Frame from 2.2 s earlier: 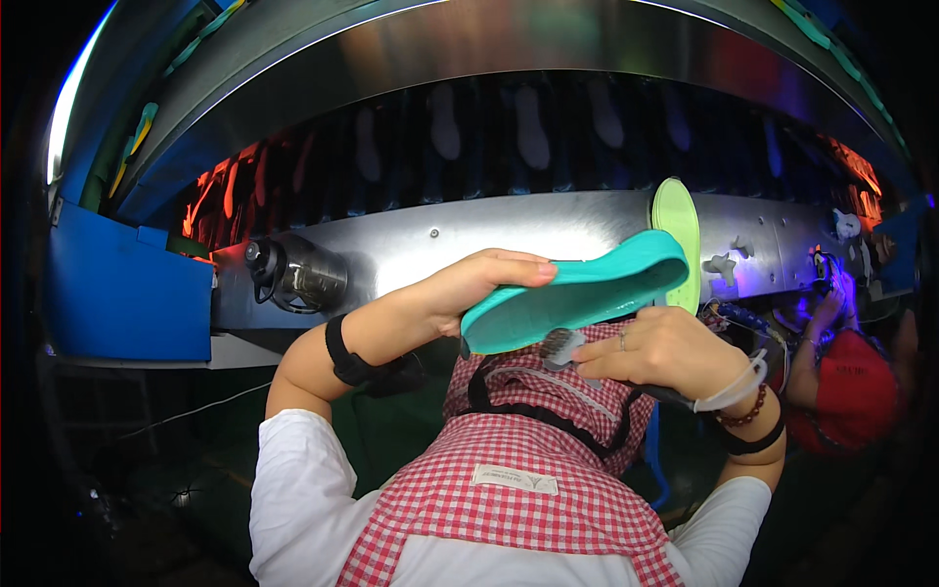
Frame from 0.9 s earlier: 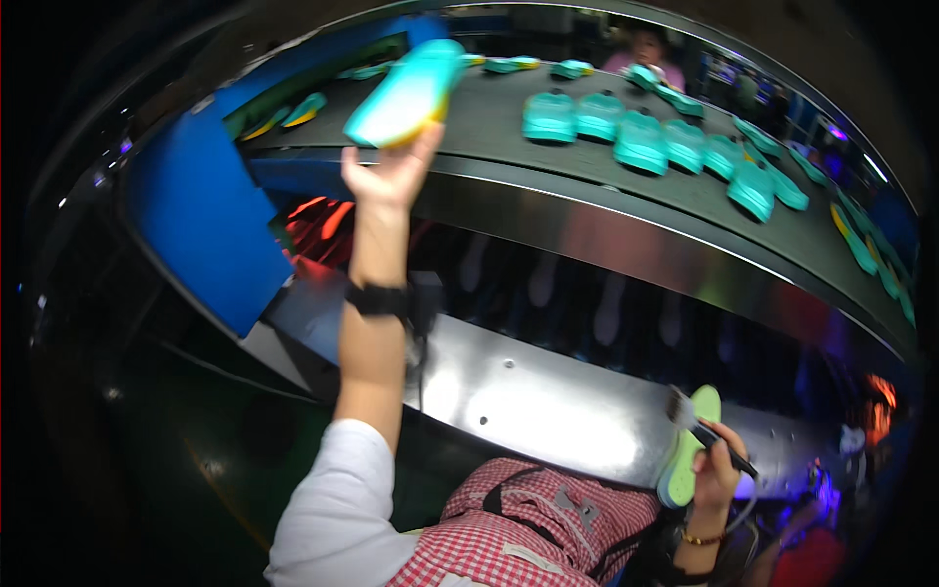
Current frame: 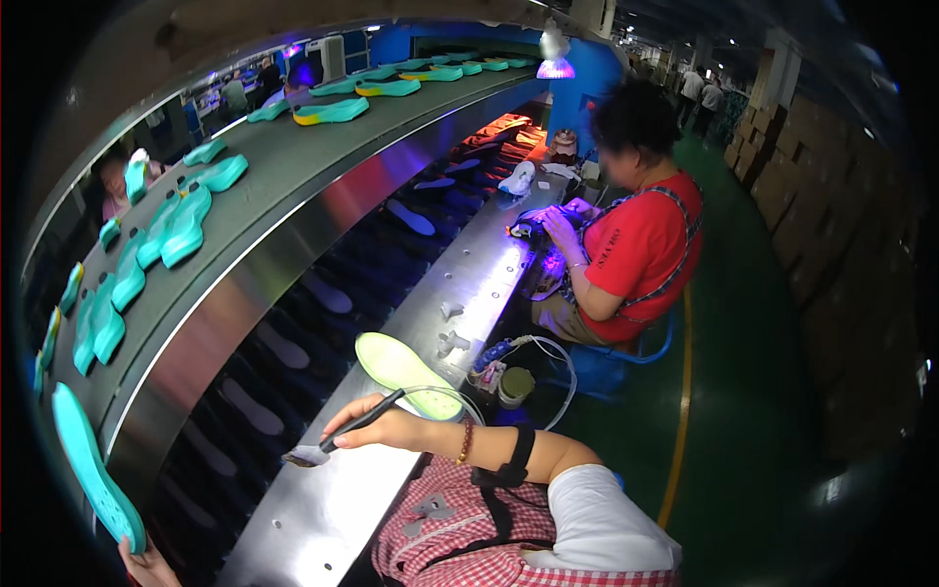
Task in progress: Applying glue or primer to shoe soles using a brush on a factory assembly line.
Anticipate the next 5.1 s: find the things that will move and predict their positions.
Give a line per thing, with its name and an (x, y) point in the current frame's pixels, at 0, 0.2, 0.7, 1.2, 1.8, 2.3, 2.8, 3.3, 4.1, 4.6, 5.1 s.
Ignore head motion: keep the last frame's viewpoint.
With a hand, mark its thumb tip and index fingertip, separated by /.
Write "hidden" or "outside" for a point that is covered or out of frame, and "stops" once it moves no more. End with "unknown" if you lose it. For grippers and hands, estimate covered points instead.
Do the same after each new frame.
black glue brush with hose: (352, 426) (349, 436) (346, 452) (334, 494) (324, 497) (335, 499) (330, 480) (334, 453) (351, 480) (344, 494) (367, 502)
teal and yellow shoe sole: (94, 470) (184, 544) (331, 487) (323, 489) (320, 504) (312, 499) (313, 492) (288, 491) (215, 512) (237, 461) (300, 477)
right hand: (341, 446)/(327, 435) (339, 453)/(325, 444) (343, 466)/(334, 461) (328, 497)/(312, 490) (323, 514)/(307, 506) (326, 517)/(312, 511) (321, 497)/(310, 490) (319, 475)/(305, 464) (352, 493)/(326, 486) (345, 510)/(324, 502) (376, 517)/(353, 519)

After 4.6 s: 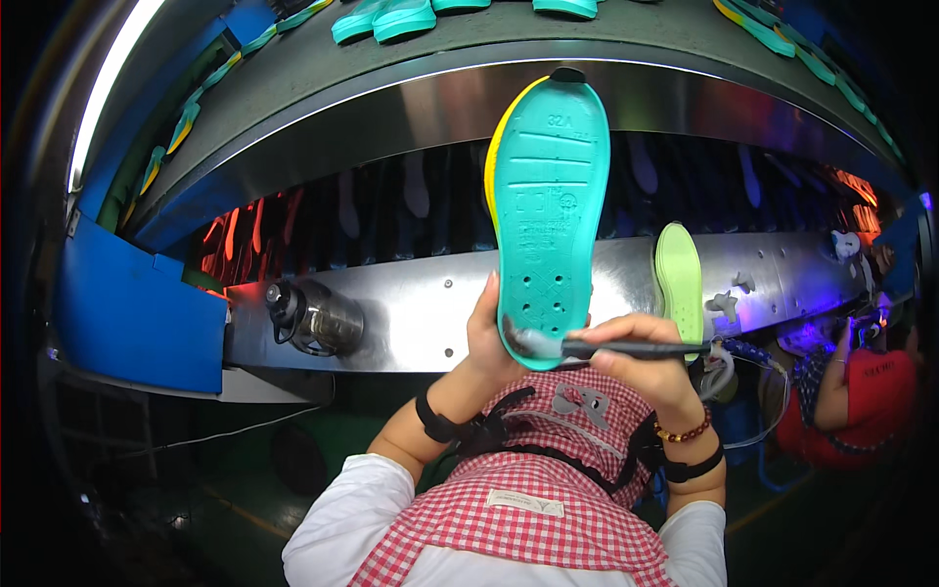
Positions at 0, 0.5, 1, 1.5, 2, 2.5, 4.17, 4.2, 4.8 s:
black glue brush with hose: (616, 349) (636, 380) (652, 385) (649, 377) (598, 332) (591, 413) (605, 386) (602, 393) (639, 370)
teal and yellow shoe sole: (547, 220) (603, 297) (566, 320) (541, 297) (537, 304) (515, 284) (593, 287) (589, 300) (551, 319)
left hand: (476, 266)/(557, 248) (545, 300)/(587, 307) (509, 291)/(547, 304) (464, 281)/(519, 293) (472, 254)/(558, 249) (434, 250)/(536, 218) (528, 257)/(576, 270) (543, 264)/(583, 279) (529, 300)/(551, 308)
right hand: (596, 362)/(586, 335) (621, 397)/(608, 382) (639, 398)/(626, 388) (629, 388)/(622, 376) (586, 338)/(585, 318) (565, 421)/(553, 402) (590, 412)/(575, 402) (593, 404)/(576, 395) (631, 377)/(611, 358)

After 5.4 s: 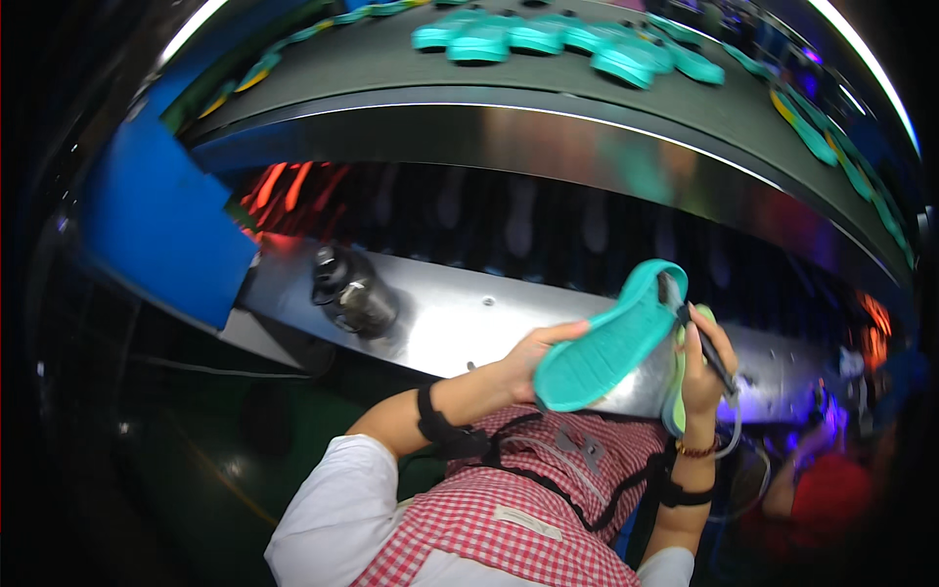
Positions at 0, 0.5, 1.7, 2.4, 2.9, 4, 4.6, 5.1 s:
black glue brush with hose: (707, 349) (694, 382) (700, 342) (712, 361) (720, 366) (697, 346) (713, 361) (694, 352)
teal and yellow shoe sole: (613, 340) (309, 40) hidden hidden hidden hidden hidden hidden
teal and yellow shoe sole: (443, 32) (443, 32) hidden hidden hidden (440, 1) (445, 13) (462, 10)
teal and yellow shoe sole: (481, 41) (481, 41) hidden hidden hidden (466, 18) (472, 30) (497, 32)
teal and yellow shoe sole: (537, 35) (537, 35) hidden hidden hidden (494, 25) (518, 30) (554, 32)
teal and yellow shoe sole: (590, 38) (590, 38) hidden (608, 19) (663, 31) (757, 98) stops
teal and yellow shoe sole: (631, 60) (631, 60) (670, 51) (637, 48) (699, 72) (791, 137) stops
teal and yellow shoe sole: (693, 63) (693, 63) (727, 62) (705, 78) (759, 103) (821, 159) stops
left hand: (582, 321)/(609, 332) (266, 114)/(314, 73) (655, 70)/(649, 47) (558, 52)/(552, 35) (640, 59)/(623, 42) (571, 28)/(549, 26) (456, 29)/(406, 29) (458, 38)/(462, 26)
right hand: (684, 337)/(686, 318) (690, 390)/(687, 367) (699, 342)/(688, 325) (711, 361)/(703, 344) (719, 364)/(711, 349) (694, 343)/(684, 330) (711, 361)/(704, 348) (696, 353)/(687, 342)

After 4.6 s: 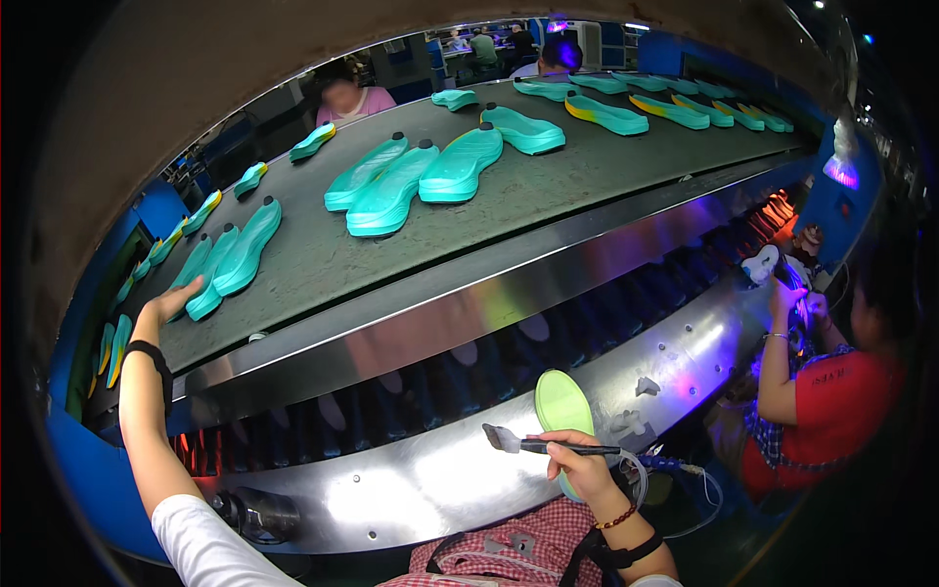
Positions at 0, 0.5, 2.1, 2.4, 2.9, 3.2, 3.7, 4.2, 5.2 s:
black glue brush with hose: (555, 446) (528, 449) (550, 448) (558, 461) (479, 495) (476, 500) (475, 499) (475, 465) (457, 551)
teal and yellow shoe sole: (189, 269) (194, 266) (235, 355) (269, 405) (445, 494) (445, 496) (445, 499) (444, 503) (414, 496)
teal and yellow shoe sole: (214, 271) (226, 268) (357, 212) stops
teal and yellow shoe sole: (246, 247) (263, 238) (412, 188) stops
left hand: (203, 279)/(183, 284) (207, 287)/(210, 266) (182, 414)/(184, 385) (255, 459)/(283, 435) (391, 472)/(440, 466) (393, 470)/(437, 465) (391, 474)/(437, 463) (393, 475)/(453, 470) (358, 465)/(426, 458)
right hand: (551, 448)/(538, 439) (529, 450)/(518, 443) (545, 451)/(533, 440) (547, 463)/(538, 449) (462, 507)/(455, 490) (463, 507)/(456, 490) (461, 508)/(452, 493) (463, 468)/(461, 453) (443, 558)/(426, 546)

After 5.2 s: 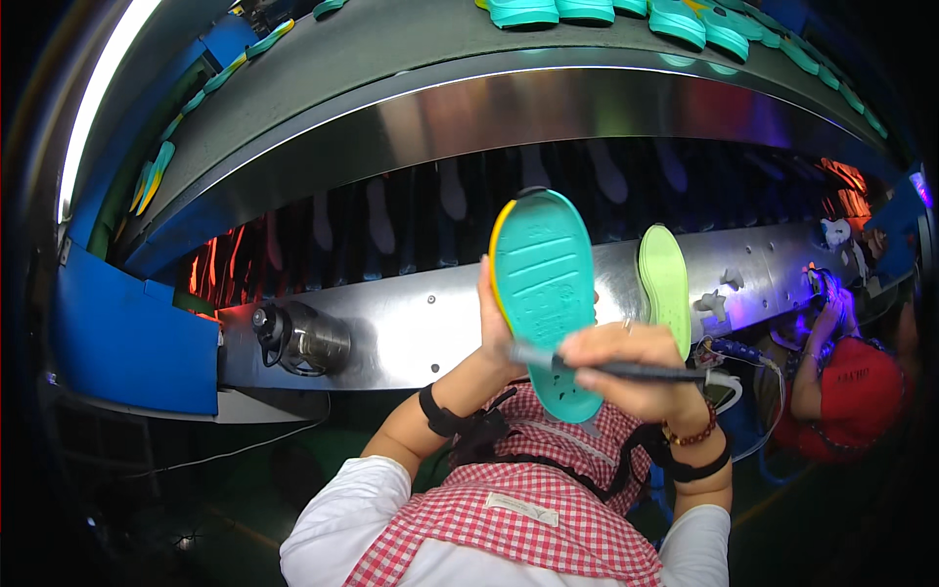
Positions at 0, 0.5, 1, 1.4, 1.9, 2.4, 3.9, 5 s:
black glue brush with hose: (609, 367) (610, 366) (626, 337) (627, 364) (642, 413) (635, 391) (608, 338) (604, 406)
teal and yellow shoe sole: (546, 301) (480, 253) (493, 234) (608, 270) (577, 333) (544, 321) (505, 236) (581, 321)
left hand: (482, 254)/(573, 252) (396, 251)/(494, 202) (396, 234)/(492, 194) (525, 286)/(573, 274) (535, 309)/(560, 325) (465, 290)/(518, 299) (436, 270)/(527, 237) (542, 295)/(571, 306)
right hand: (584, 379)/(574, 358) (595, 381)/(589, 366) (624, 352)/(617, 329) (607, 393)/(596, 371) (627, 420)/(609, 415) (622, 405)/(614, 390) (613, 355)/(607, 332) (596, 417)/(578, 407)

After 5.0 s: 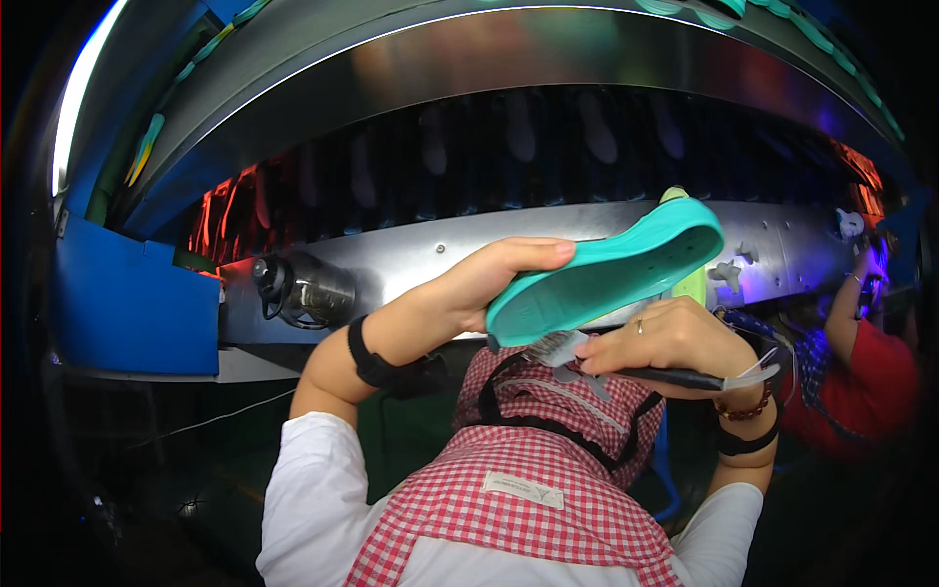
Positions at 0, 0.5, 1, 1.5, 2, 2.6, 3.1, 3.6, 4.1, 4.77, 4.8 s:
black glue brush with hose: (631, 368) (657, 338) (703, 242) (707, 263) (693, 278) (707, 271) (641, 280) (604, 352) (655, 300) (637, 351) (638, 359)
teal and yellow shoe sole: (605, 276) (567, 279) (585, 253) (224, 78) (162, 121) stops
teal and yellow shoe sole: hidden hidden outside outside outside (439, 36) (578, 277) (548, 256) (573, 277) (501, 212) (497, 217)
left hand: (570, 244)/(597, 258) (539, 255)/(563, 267) (545, 242)/(589, 256) (164, 148)/(201, 85) outside (409, 97)/(429, 69) (512, 235)/(596, 242) (487, 223)/(559, 220) (510, 222)/(594, 224) (417, 202)/(528, 170) (414, 200)/(524, 170)
right hand: (621, 379)/(604, 367) (658, 348)/(631, 335) (686, 237)/(679, 217) (727, 272)/(709, 243) (682, 283)/(689, 253) (698, 279)/(696, 255) (629, 287)/(624, 267) (594, 343)/(587, 330) (634, 318)/(628, 286) (623, 359)/(618, 335) (620, 375)/(612, 353)

